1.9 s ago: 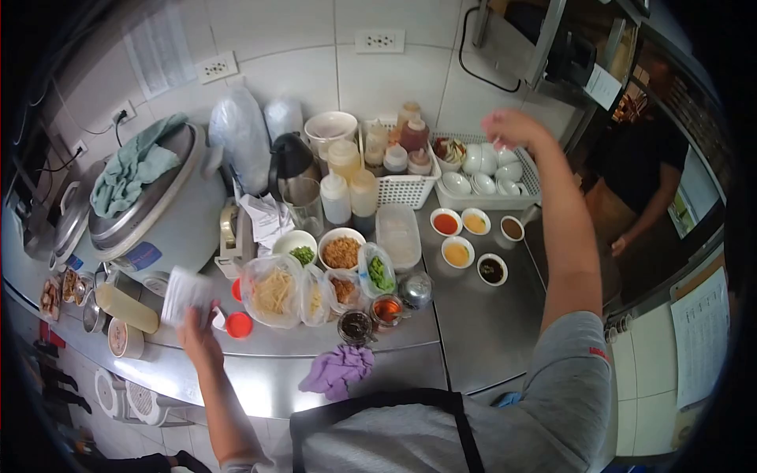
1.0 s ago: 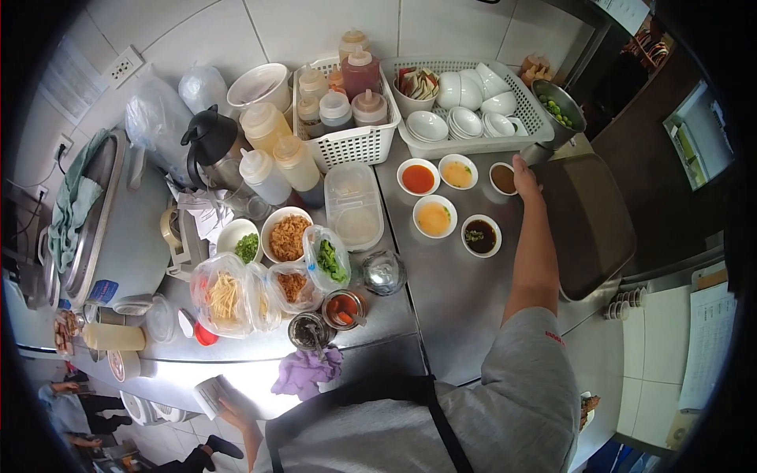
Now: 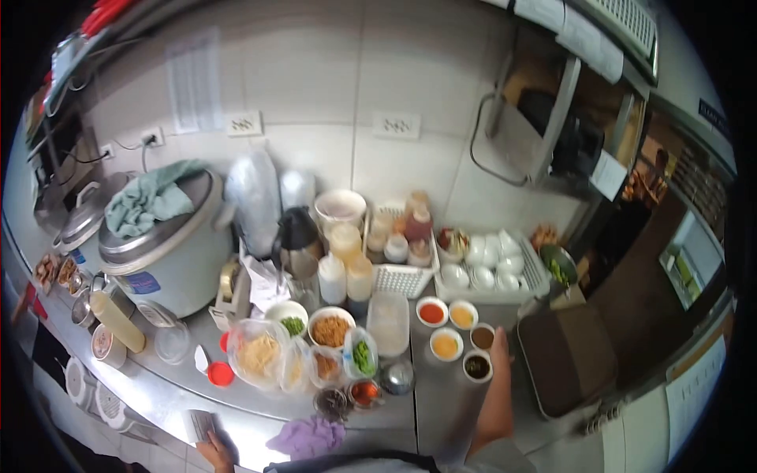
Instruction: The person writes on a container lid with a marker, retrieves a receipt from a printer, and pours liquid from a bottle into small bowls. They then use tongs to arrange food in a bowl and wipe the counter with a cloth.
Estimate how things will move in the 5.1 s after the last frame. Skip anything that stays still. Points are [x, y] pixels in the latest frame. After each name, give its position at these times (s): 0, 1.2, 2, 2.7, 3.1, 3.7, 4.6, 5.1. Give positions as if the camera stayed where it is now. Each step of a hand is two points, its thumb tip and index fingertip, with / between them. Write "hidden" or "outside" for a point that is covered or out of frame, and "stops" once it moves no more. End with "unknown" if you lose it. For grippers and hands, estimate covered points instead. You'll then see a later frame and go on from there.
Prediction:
small white sauce bowl: [454, 277] [454, 277] [451, 275] [432, 374] stops
squeeze bottle of brown sauce: [418, 205] [418, 205] [418, 205] [418, 205] [415, 204] [422, 195] [498, 412] [495, 394]
right hand: [500, 329]/[500, 328] [488, 318]/[502, 306] [448, 283]/[451, 280] [429, 387]/[433, 380] [416, 193]/[432, 186] [420, 182]/[431, 166] [511, 408]/[546, 381] [487, 413]/[486, 379]

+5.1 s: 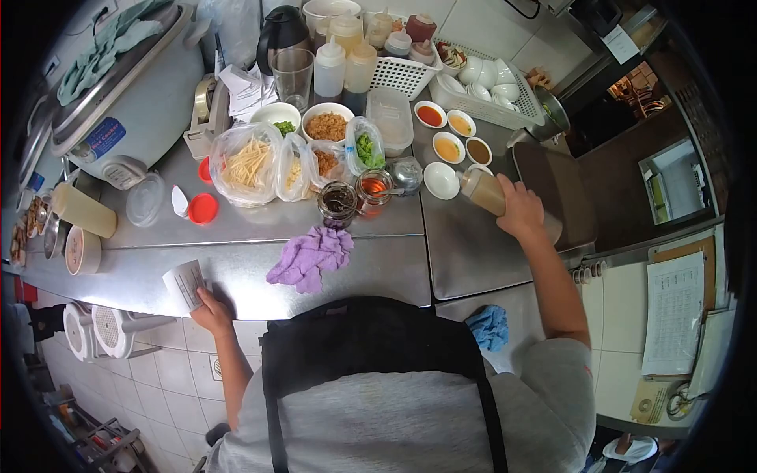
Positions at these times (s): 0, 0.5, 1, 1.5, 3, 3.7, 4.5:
printed paper receipt: [184, 286] [184, 287] [185, 285] [188, 289] [151, 358] outside hidden
squeeze bottle of brown sauce: [506, 202] [514, 192] [517, 199] [507, 155] hidden hidden hidden
left hand: [200, 287]/[196, 281] [199, 287]/[196, 282] [200, 287]/[197, 281] [199, 289]/[199, 285] [147, 370]/[157, 348] outside unknown
right hand: [505, 218]/[503, 179] [509, 191]/[503, 179] [514, 200]/[510, 186] [503, 163]/[513, 129] [139, 225]/[124, 192] outside unknown

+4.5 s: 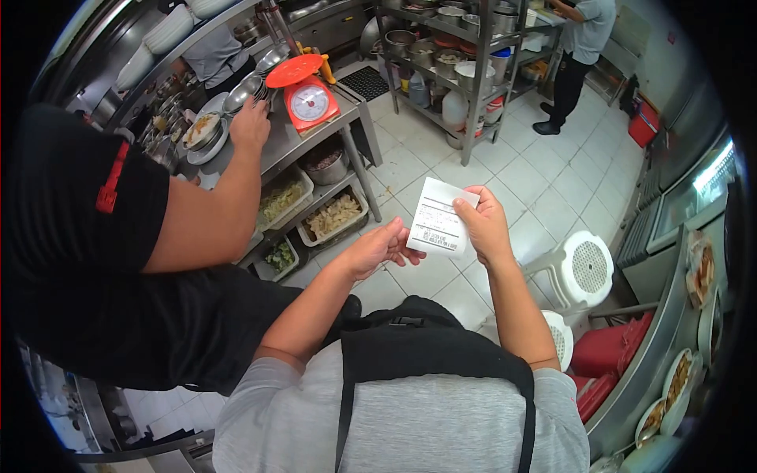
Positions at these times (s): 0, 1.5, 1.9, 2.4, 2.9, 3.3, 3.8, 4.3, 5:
printed paper receipt: [442, 218] outside outside outside outside outside [117, 17] [117, 14] hidden
left hand: [398, 216]/[425, 243] outside outside unknown
right hand: [457, 200]/[458, 194] [425, 75]/[426, 74] [425, 84]/[425, 84] [425, 91]/[425, 93] [429, 96]/[430, 97] [425, 105]/[425, 105] [421, 114]/[421, 115] [426, 124]/[427, 127] [397, 142]/[397, 142]

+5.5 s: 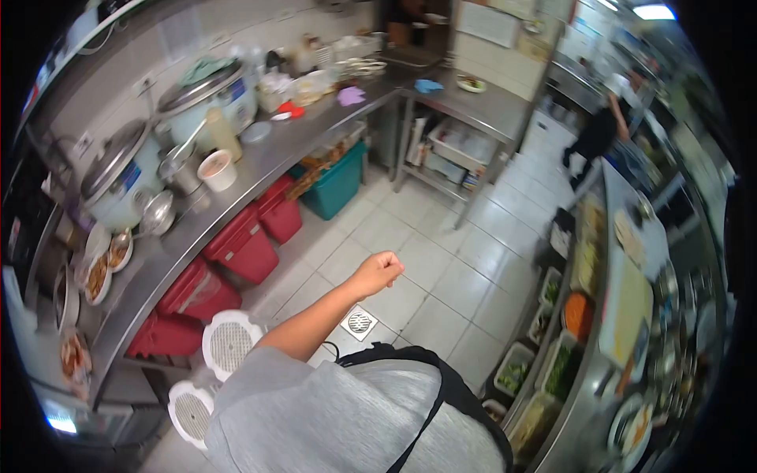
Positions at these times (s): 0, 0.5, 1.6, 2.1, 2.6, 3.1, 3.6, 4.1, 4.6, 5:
left hand: [407, 266]/[401, 273] [373, 199]/[372, 203] [351, 84]/[352, 88] [336, 94]/[338, 97] [302, 91]/[304, 94] [192, 127]/[191, 131] [195, 144]/[192, 151] unknown
right hand: [472, 407]/[475, 406] [472, 310]/[475, 310] [435, 102]/[435, 103] [487, 93]/[484, 97] [451, 78]/[455, 79] [392, 65]/[398, 64] [369, 65]/[375, 63] unknown

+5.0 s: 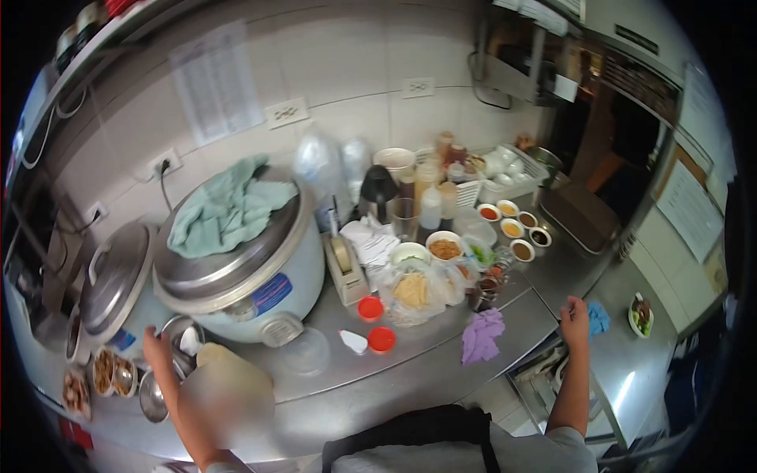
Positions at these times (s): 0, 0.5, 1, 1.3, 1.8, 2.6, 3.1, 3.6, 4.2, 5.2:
metal tongs: hidden hidden hidden hidden [675, 318] [664, 316] [659, 320] [673, 323] [656, 314] [647, 290]
white bowl of beef and broccoli: [641, 316] [641, 316] [641, 316] [641, 316] [641, 316] [640, 314] [639, 315] [631, 319] stops

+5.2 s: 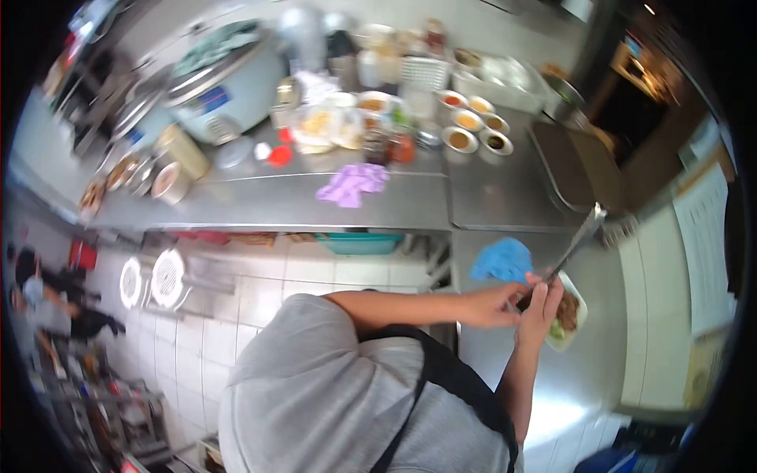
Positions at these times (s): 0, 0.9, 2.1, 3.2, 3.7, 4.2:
metal tongs: [568, 252] [144, 139] hidden hidden hidden hidden
blue cloth: [502, 261] [502, 261] [535, 374] [609, 310] [582, 418] outside
left hand: [513, 313]/[522, 294] [144, 149]/[142, 156] [369, 88]/[374, 82] [526, 303]/[533, 297] [539, 291]/[537, 295] [548, 290]/[543, 295]
right hand: [545, 287]/[548, 274] [356, 178]/[366, 171] [523, 374]/[535, 366] [614, 314]/[618, 308] [583, 405]/[591, 413] outside

